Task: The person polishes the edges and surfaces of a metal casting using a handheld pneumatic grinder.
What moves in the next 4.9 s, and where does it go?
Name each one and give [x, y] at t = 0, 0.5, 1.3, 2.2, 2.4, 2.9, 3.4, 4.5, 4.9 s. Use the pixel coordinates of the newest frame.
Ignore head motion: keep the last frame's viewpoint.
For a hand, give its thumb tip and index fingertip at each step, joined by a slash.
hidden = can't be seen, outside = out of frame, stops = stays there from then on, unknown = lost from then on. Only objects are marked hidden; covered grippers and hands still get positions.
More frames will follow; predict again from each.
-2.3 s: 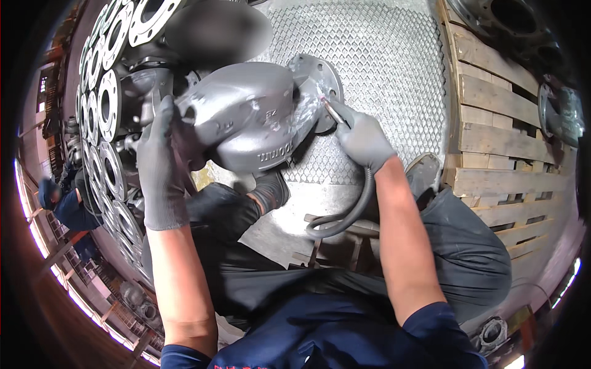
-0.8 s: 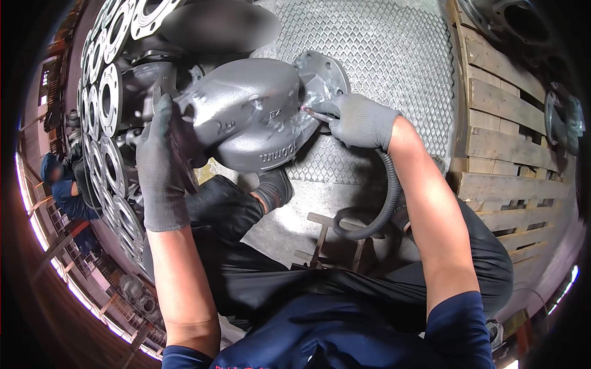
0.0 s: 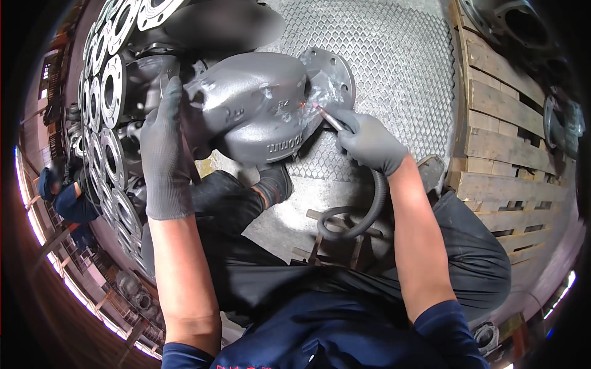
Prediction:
pneumatic pencil grinder with pink tip and hose: [331, 121] [326, 123] [318, 133] [326, 123] [322, 121] [322, 133] [315, 140] [314, 141] [321, 141]
left hand: [173, 81]/[186, 86] [168, 79]/[184, 89] [164, 76]/[182, 89] [161, 75]/[181, 87] stops
right hand: [343, 136]/[324, 113] [345, 137]/[324, 114] [323, 151]/[318, 124] [337, 139]/[327, 116] [335, 140]/[323, 117] [326, 149]/[323, 129] [315, 158]/[313, 141] [311, 160]/[309, 146] [319, 158]/[315, 144]

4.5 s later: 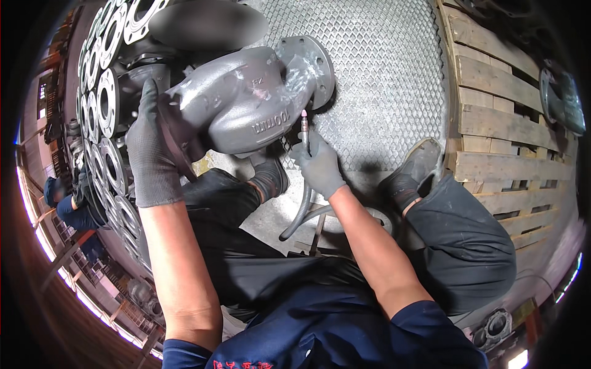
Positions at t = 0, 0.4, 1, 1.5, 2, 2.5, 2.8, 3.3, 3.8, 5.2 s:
pneumatic pencil grinder with pink tip and hose: [305, 133] [311, 132] [319, 103] [314, 110] [293, 85] [284, 81] [284, 82] [279, 84] [304, 100] [277, 83]
right hand: [303, 152]/[300, 138] [310, 149]/[305, 136] [323, 120]/[321, 103] [321, 127]/[315, 109] [302, 108]/[299, 79] [295, 110]/[297, 71] [290, 114]/[293, 75] [283, 114]/[286, 76] [322, 110]/[305, 92] [298, 87]/[279, 72]

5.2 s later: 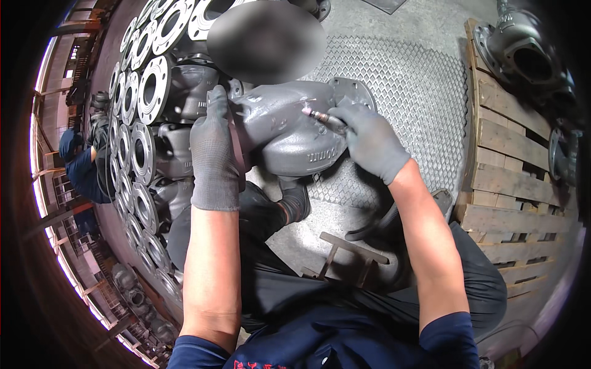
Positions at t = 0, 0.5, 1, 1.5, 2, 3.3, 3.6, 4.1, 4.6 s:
gray flanged metal valve casting: [290, 126] [289, 125] [290, 125] [291, 125] [280, 123] [277, 128] [285, 126] [291, 126] [295, 130]
pneumatic pencil grinder with pink tip and hose: [328, 119] [327, 107] [315, 134] [312, 130] [272, 125] [269, 122] [279, 103] [283, 89] [411, 133]
left hand: [214, 86]/[231, 103] [215, 84]/[234, 92] [218, 89]/[232, 88] [217, 89]/[230, 89] [217, 89]/[238, 92] [216, 91]/[239, 91] [222, 88]/[244, 93] [221, 84]/[245, 98] [285, 157]/[247, 108]
right hand: [346, 127]/[332, 110] [345, 124]/[332, 106] [339, 143]/[325, 123] [336, 137]/[318, 121] [305, 130]/[288, 114] [300, 129]/[269, 108] [301, 119]/[284, 108] [314, 99]/[303, 96] [413, 152]/[406, 127]

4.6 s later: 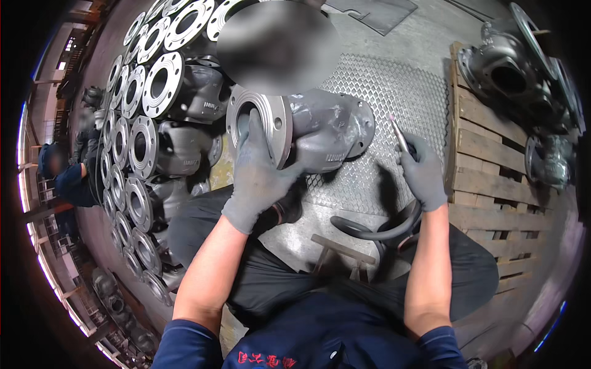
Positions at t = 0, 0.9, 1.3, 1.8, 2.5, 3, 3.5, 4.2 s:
gray flanged metal valve casting: [307, 129] [291, 161] [285, 160] [283, 160] [283, 161] [282, 161] [293, 147] [288, 145]
pneumatic pencil grinder with pink tip and hose: [401, 138] [299, 167] [283, 170] [280, 180] [282, 167] [279, 176] [385, 143] [348, 166]
left hand: [296, 152]/[265, 106] [259, 186]/[248, 147] [254, 186]/[243, 149] [251, 183]/[244, 148] [251, 186]/[241, 148] [251, 186]/[240, 149] [253, 147]/[231, 118] [238, 148]/[233, 130]
right hand: [403, 155]/[397, 134] [315, 182]/[301, 163] [299, 180]/[285, 164] [295, 185]/[280, 177] [301, 176]/[281, 165] [299, 179]/[280, 172] [380, 162]/[382, 143] [352, 179]/[351, 160]

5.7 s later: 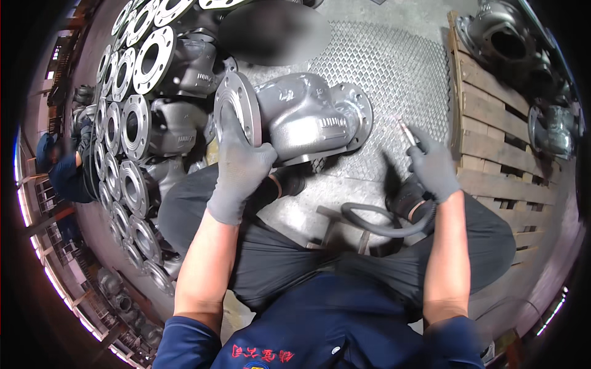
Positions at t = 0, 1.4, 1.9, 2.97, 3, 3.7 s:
gray flanged metal valve casting: [295, 116] [369, 78] [368, 75] [338, 130] [339, 133] [322, 131]
pneumatic pencil grinder with pink tip and hose: [409, 137] [536, 157] [536, 158] [493, 130] [492, 132] [450, 140]
left hand: [262, 145]/[227, 102] [413, 22]/[406, 19] [322, 50]/[302, 54] [326, 113]/[324, 115] [328, 118]/[324, 119] [266, 127]/[264, 118]
right hand: [416, 149]/[412, 130] [532, 172]/[538, 149] [533, 177]/[539, 153] [497, 157]/[498, 121] [495, 158]/[497, 121] [454, 160]/[452, 132]

